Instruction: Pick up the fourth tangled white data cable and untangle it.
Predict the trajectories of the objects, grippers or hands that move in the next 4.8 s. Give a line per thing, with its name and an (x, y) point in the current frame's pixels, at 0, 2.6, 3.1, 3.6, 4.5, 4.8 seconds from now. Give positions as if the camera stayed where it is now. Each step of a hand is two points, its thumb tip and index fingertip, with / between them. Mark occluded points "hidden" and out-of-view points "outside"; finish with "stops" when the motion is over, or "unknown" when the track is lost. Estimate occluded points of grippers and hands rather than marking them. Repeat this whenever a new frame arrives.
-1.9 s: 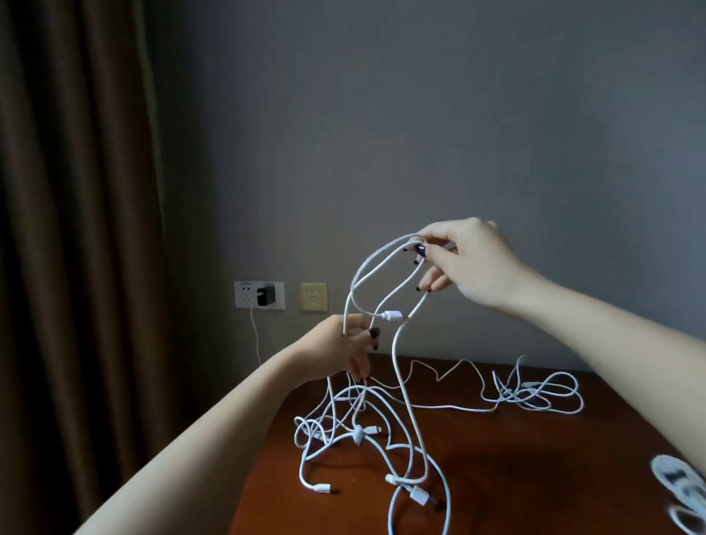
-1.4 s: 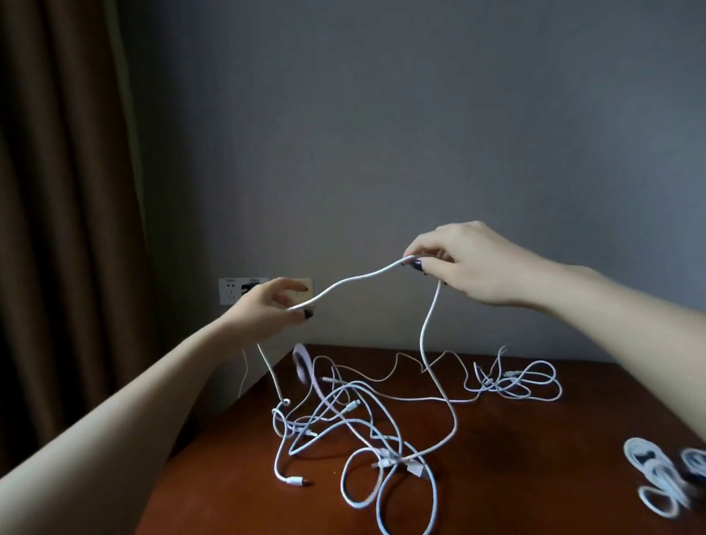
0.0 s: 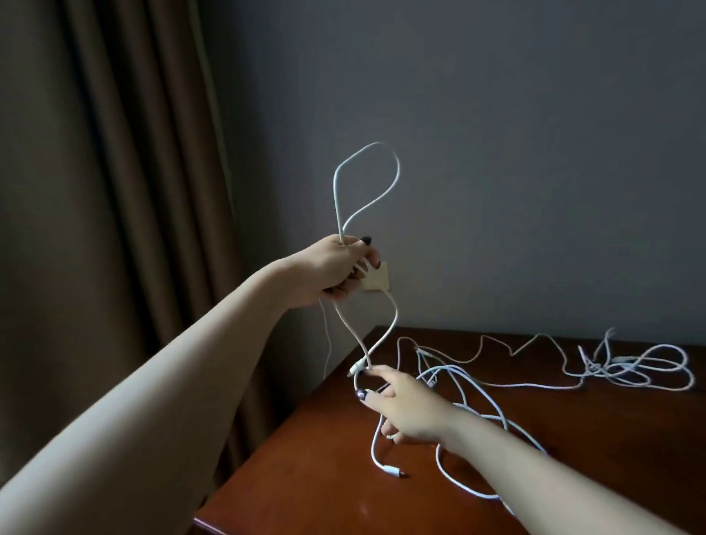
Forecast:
white data cable: (347, 259) (650, 388) (678, 394) (681, 397) (636, 412) (641, 411)
left hand: (367, 239)/(374, 267) (605, 364)/(575, 350) (627, 393)/(632, 397) (699, 441)/outside (625, 377)/(651, 393) (648, 390)/(669, 411)
right hand: (355, 389)/(359, 364) (688, 383)/(702, 417) unknown

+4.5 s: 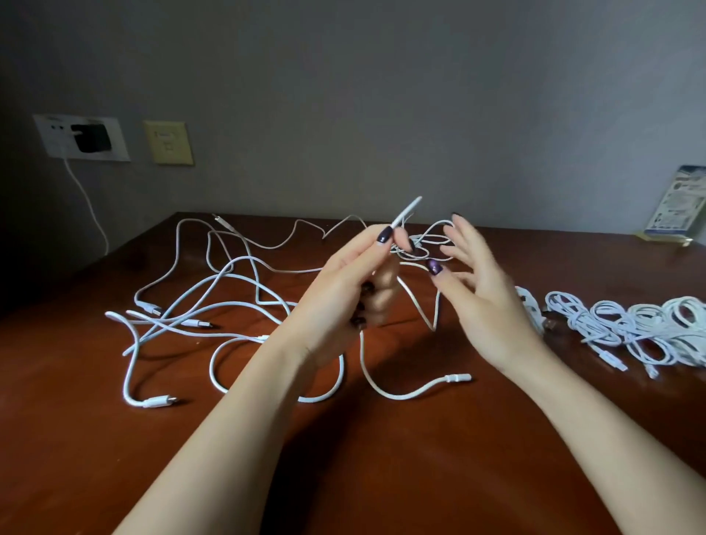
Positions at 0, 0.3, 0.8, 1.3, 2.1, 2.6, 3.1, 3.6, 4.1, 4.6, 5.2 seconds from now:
white data cable: (395, 276) (402, 275) (417, 290) (406, 290) (351, 297) (354, 309) (423, 306) (432, 323) (405, 282) (411, 287) (401, 278)
left hand: (394, 240)/(410, 253) (409, 250)/(419, 269) (424, 256)/(442, 277) (429, 275)/(441, 291) (292, 241)/(293, 235) (303, 230)/(311, 243) (450, 267)/(448, 302) (452, 320)/(462, 359) unknown
right hand: (425, 259)/(442, 213) (416, 273)/(410, 250) (395, 326)/(387, 322) (407, 310)/(385, 296) (399, 314)/(386, 325) (395, 309)/(373, 307) (428, 278)/(446, 289) (427, 282)/(436, 289) (437, 269)/(431, 282) (463, 258)/(470, 299) (449, 276)/(444, 313)

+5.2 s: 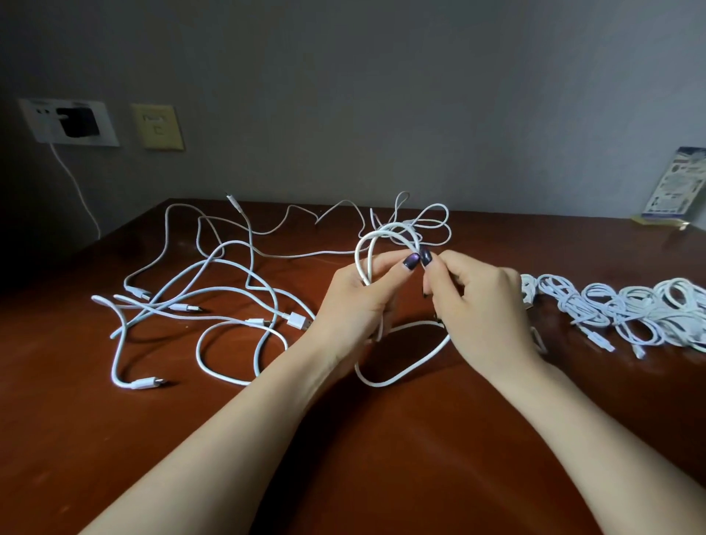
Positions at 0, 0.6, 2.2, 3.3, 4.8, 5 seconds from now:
white data cable: (388, 259) (370, 253) (420, 296) (308, 233) (400, 280) (405, 298)
left hand: (415, 255)/(433, 256) (401, 237)/(417, 251) (448, 333)/(425, 337) (327, 207)/(332, 219) (410, 251)/(411, 316) (428, 262)/(452, 317)
right hand: (436, 256)/(431, 294) (420, 267)/(418, 307) (427, 256)/(429, 270) (335, 328)/(325, 303) (400, 272)/(420, 286) (402, 275)/(420, 286)

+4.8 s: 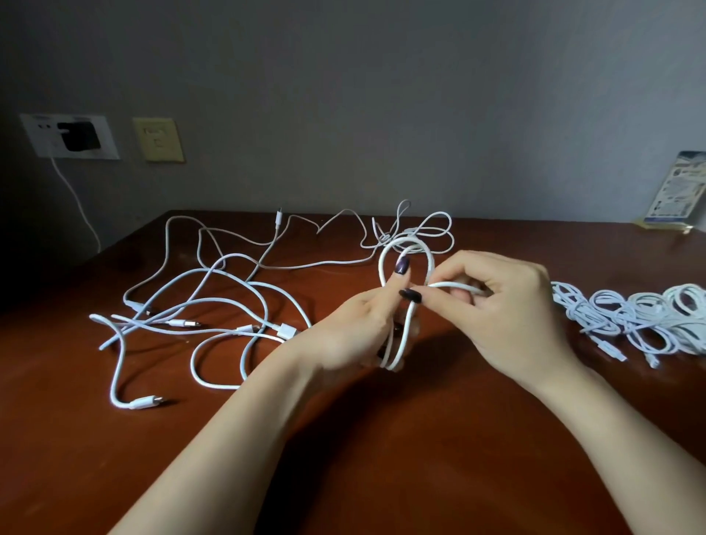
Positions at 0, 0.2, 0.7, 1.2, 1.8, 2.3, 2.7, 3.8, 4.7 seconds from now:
white data cable: (406, 292) (412, 311) (421, 316) (423, 310) (394, 271) (418, 283) (421, 299) (315, 250) (414, 293)
left hand: (416, 263)/(418, 328) (434, 273)/(460, 329) (477, 315)/(477, 356) (439, 326)/(462, 346) (398, 272)/(437, 303) (440, 295)/(436, 351) (432, 296)/(459, 335) (312, 234)/(356, 234) (426, 305)/(444, 326)
right hand: (406, 285)/(427, 298) (408, 287)/(427, 298) (413, 300)/(431, 270) (412, 278)/(427, 274) (450, 257)/(455, 290) (456, 251)/(467, 283) (443, 263)/(428, 255) (386, 330)/(401, 355) (431, 268)/(445, 298)

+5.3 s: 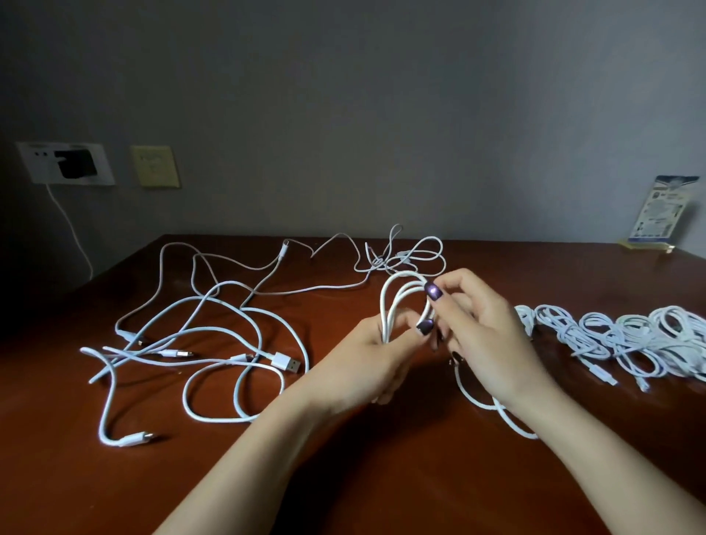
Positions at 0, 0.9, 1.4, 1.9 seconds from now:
white data cable: (404, 309) (430, 335) (429, 343) (430, 350)
left hand: (432, 318)/(438, 353) (465, 342)/(448, 387) (461, 350)/(460, 388) (460, 370)/(458, 381)
right hand: (426, 286)/(427, 306) (436, 290)/(438, 308) (437, 297)/(441, 306) (433, 303)/(436, 314)

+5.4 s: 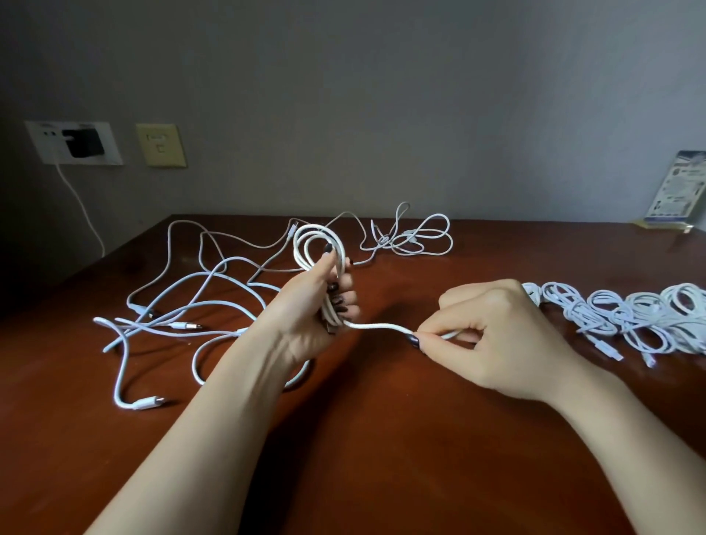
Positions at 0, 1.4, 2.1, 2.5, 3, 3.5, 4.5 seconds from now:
white data cable: (328, 270) (404, 272) (374, 263) (380, 300) (456, 377) (423, 275) (416, 323)
left hand: (339, 243)/(350, 264) (384, 251)/(388, 292) (373, 241)/(391, 271) (368, 270)/(358, 298) (455, 346)/(431, 352) (415, 284)/(415, 311) (414, 301)/(385, 318)

